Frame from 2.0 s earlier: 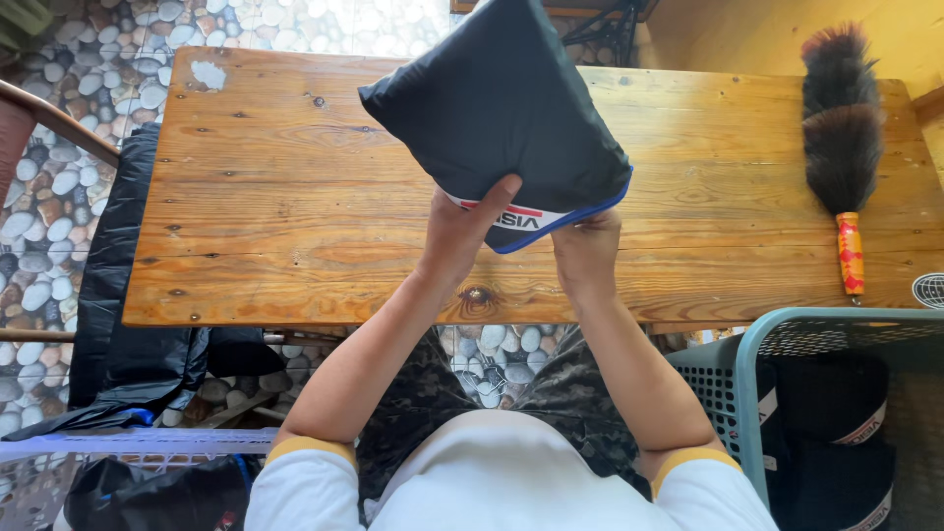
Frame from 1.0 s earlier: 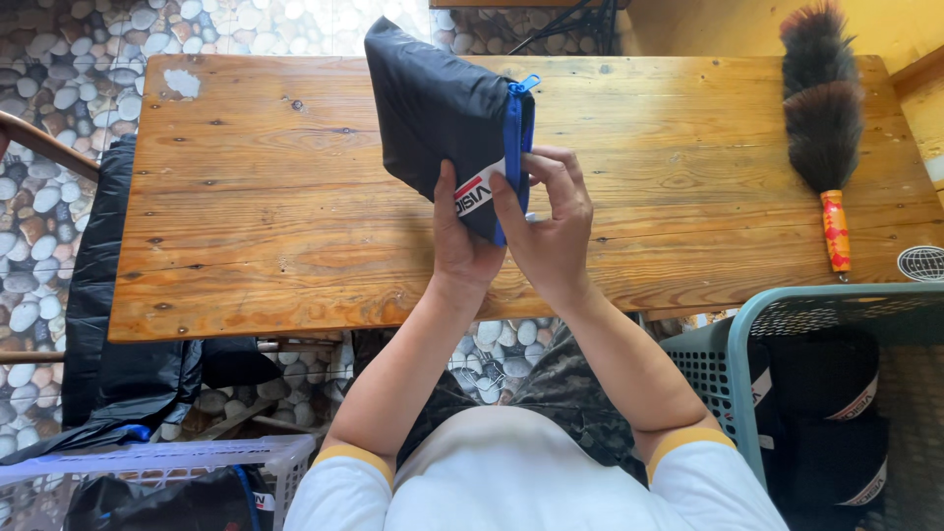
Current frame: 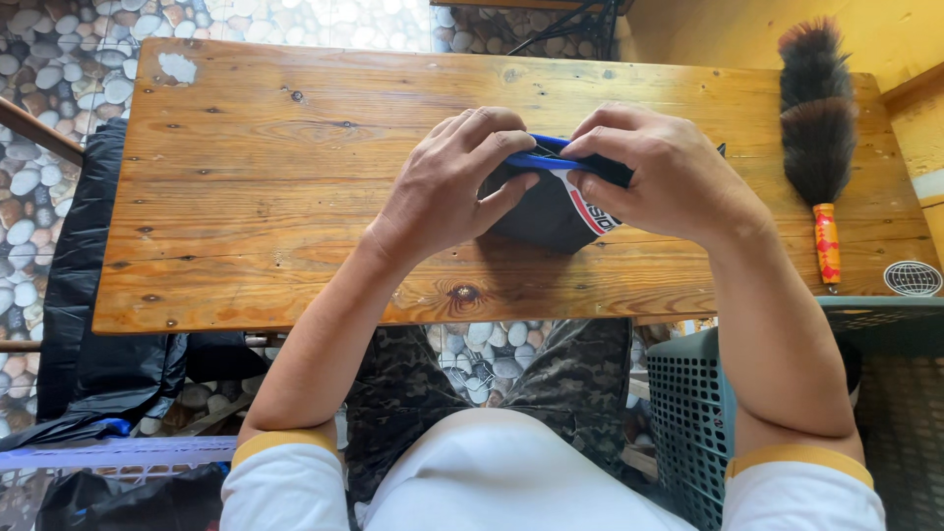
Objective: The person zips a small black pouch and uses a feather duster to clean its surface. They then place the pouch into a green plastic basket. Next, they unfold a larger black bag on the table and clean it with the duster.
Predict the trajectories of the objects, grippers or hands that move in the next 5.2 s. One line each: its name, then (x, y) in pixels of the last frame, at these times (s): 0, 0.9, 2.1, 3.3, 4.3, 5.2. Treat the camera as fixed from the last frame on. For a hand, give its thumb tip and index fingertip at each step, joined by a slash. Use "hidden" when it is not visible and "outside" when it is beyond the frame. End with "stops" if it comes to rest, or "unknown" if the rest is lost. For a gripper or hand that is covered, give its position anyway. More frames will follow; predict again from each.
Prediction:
left hand: (535, 173)/(531, 142) (529, 157)/(515, 152) (522, 161)/(508, 165) (508, 164)/(493, 161) (513, 175)/(506, 148) (511, 170)/(510, 168)
right hand: (571, 175)/(562, 159) (585, 183)/(582, 157) (592, 184)/(589, 162) (585, 169)/(592, 169) (561, 169)/(559, 161) (471, 182)/(479, 141)

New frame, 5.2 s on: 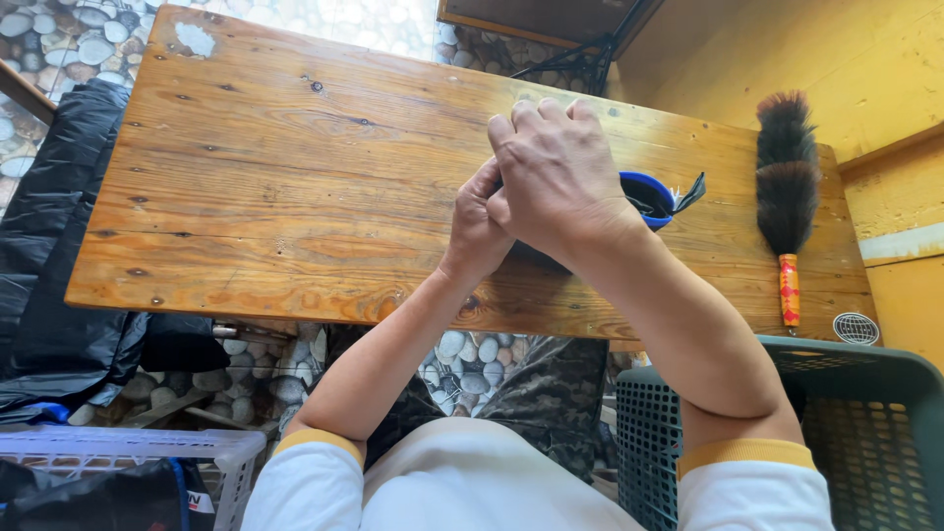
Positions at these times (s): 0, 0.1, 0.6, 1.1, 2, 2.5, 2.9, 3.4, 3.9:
small black pouch with blue zipper: (583, 217) (581, 216) (578, 216) (578, 216) (538, 206) (559, 201) (573, 200) (586, 203) (581, 209)
left hand: (537, 185)/(536, 184) (526, 180)/(532, 186) (518, 173)/(524, 182) (525, 182)/(529, 170) (492, 162)/(496, 147) (555, 205)/(574, 169) (571, 210)/(571, 181) (591, 211)/(574, 187) (587, 208)/(575, 178)
right hand: (497, 192)/(510, 155) (496, 190)/(504, 153) (507, 167)/(519, 167) (523, 164)/(520, 129) (587, 162)/(589, 133) (582, 210)/(592, 189) (587, 205)/(599, 180) (592, 208)/(602, 190) (592, 200)/(604, 201)

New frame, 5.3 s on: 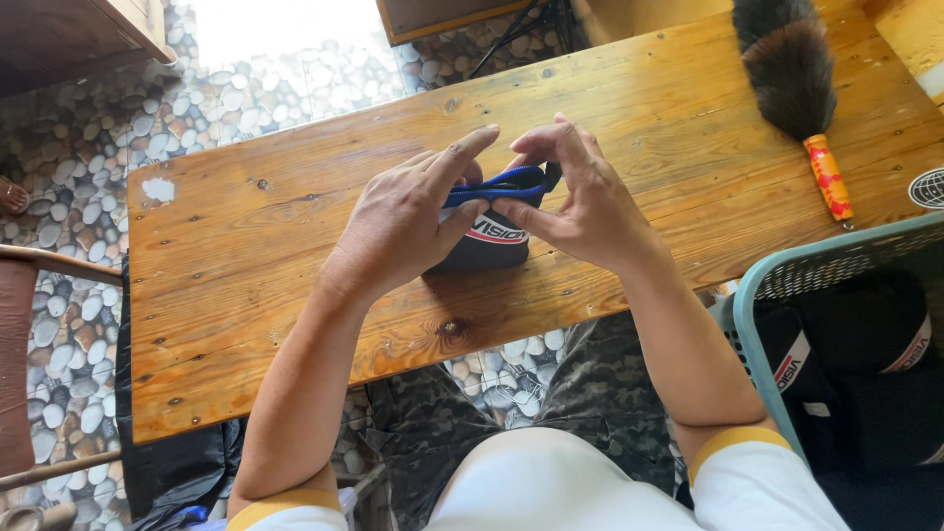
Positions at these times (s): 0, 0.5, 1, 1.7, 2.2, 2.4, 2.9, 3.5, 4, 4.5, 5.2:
small black pouch with blue zipper: (484, 220) (481, 222) (478, 226) (474, 227) (460, 232) (461, 230) (463, 230) (464, 231) (474, 227) (469, 228) (481, 230)
left hand: (476, 210)/(491, 134) (481, 206)/(492, 136) (483, 206)/(497, 132) (479, 211)/(470, 194) (428, 210)/(432, 199) (431, 199)/(439, 189) (411, 208)/(421, 209) (421, 192)/(447, 193) (446, 186)/(477, 182) (449, 177)/(492, 171) (470, 190)/(493, 182)
right hand: (497, 213)/(511, 155) (498, 214)/(507, 194) (505, 200)/(507, 142) (490, 209)/(489, 163) (491, 204)/(490, 190) (489, 205)/(489, 189) (488, 204)/(486, 188) (486, 204)/(484, 184) (482, 206)/(481, 175) (489, 205)/(512, 183) (511, 212)/(515, 189)

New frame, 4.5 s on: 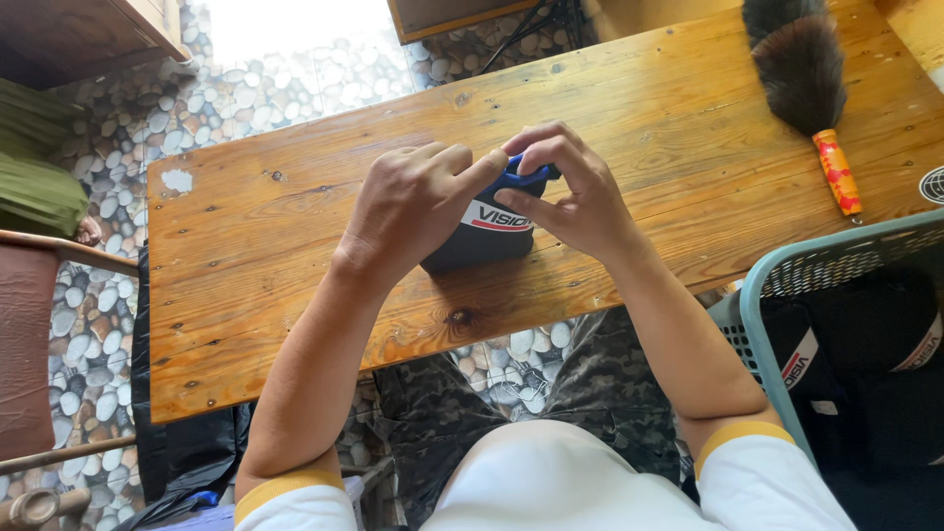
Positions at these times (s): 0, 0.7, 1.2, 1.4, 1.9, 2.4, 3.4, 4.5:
small black pouch with blue zipper: (478, 217) (489, 219) (485, 218) (479, 219) (480, 178) (475, 147) (477, 160) (484, 162)
feather duster with orange handle: (802, 75) (802, 75) (802, 75) (802, 75) (802, 75) (802, 75) (802, 75) (766, 67)
left hand: (459, 166)/(501, 161) (480, 180)/(502, 172) (480, 174)/(506, 170) (495, 172)/(527, 167) (397, 122)/(367, 95) (417, 113)/(400, 94) (400, 118)/(419, 128) (388, 116)/(413, 153)
right hand: (498, 195)/(521, 173) (519, 202)/(523, 179) (524, 199)/(530, 139) (510, 203)/(507, 156) (542, 138)/(544, 128) (507, 123)/(529, 143) (522, 99)/(517, 120) (756, 109)/(781, 109)

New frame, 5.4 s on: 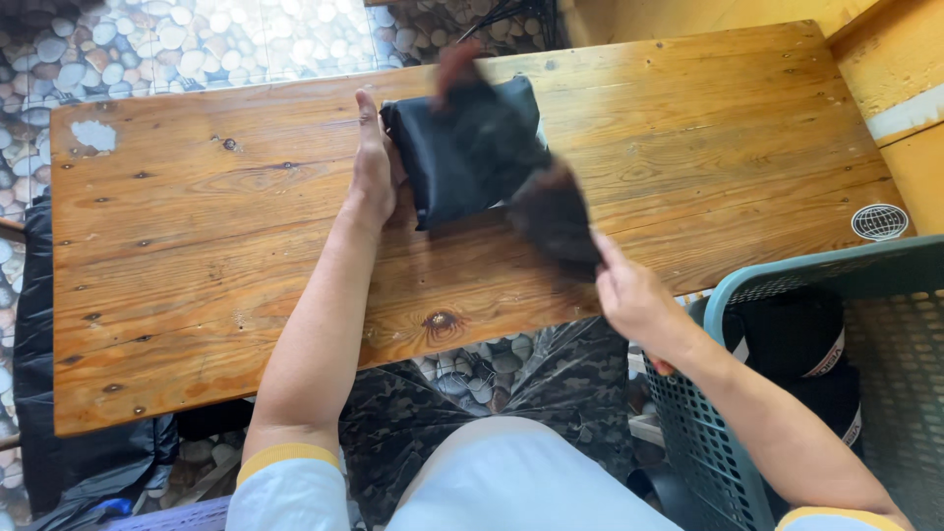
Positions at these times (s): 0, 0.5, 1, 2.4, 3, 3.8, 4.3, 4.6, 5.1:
small black pouch with blue zipper: (466, 152) (501, 131) (518, 176) (503, 191) (503, 191) (428, 142) (439, 148) (442, 154) (448, 157)
feather duster with orange handle: (543, 199) (696, 181) (558, 266) (606, 173) (782, 104) stops
left hand: (359, 96)/(431, 103) (480, 158)/(450, 83) (449, 261)/(474, 241) (467, 263)/(480, 209) (457, 260)/(479, 208) (373, 104)/(365, 128) (359, 105)/(389, 118) (374, 115)/(387, 139) (387, 111)/(387, 134)
right hand: (603, 271)/(592, 230) (690, 251)/(693, 235) (622, 319)/(599, 276) (656, 249)/(644, 212) (676, 160)/(671, 107) (495, 118)/(488, 143) (493, 126)/(487, 113) (495, 124)/(486, 115) (487, 124)/(496, 129)

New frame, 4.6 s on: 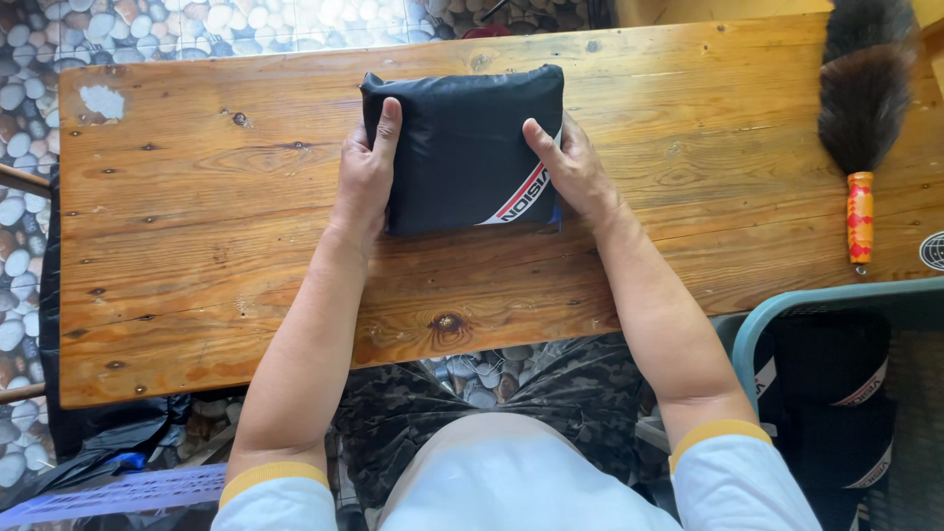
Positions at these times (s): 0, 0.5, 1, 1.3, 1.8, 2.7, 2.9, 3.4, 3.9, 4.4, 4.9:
small black pouch with blue zipper: (466, 150) (472, 155) (470, 159) (473, 159) (481, 168) (495, 166) (488, 172) (491, 170) (488, 166) (490, 163) (534, 158)
feather duster with orange handle: (863, 111) (863, 111) (863, 111) (863, 111) (863, 111) (863, 111) (863, 111) (870, 116) (543, 240) (630, 192) (708, 176)
left hand: (394, 104)/(408, 129) (408, 100)/(407, 124) (387, 99)/(398, 125) (395, 98)/(402, 120) (418, 115)/(427, 120) (400, 111)/(415, 106) (413, 116)/(423, 114) (397, 110)/(429, 121) (340, 102)/(421, 96) (358, 102)/(435, 111) (501, 191)/(471, 99)
right hand: (528, 121)/(518, 106) (518, 120)/(528, 125) (518, 114)/(521, 128) (534, 100)/(531, 122) (457, 178)/(475, 100) (533, 117)/(565, 81) (547, 103)/(557, 84) (863, 174)/(891, 175) (626, 302)/(602, 251) (671, 304)/(669, 250) (735, 304)/(752, 245)

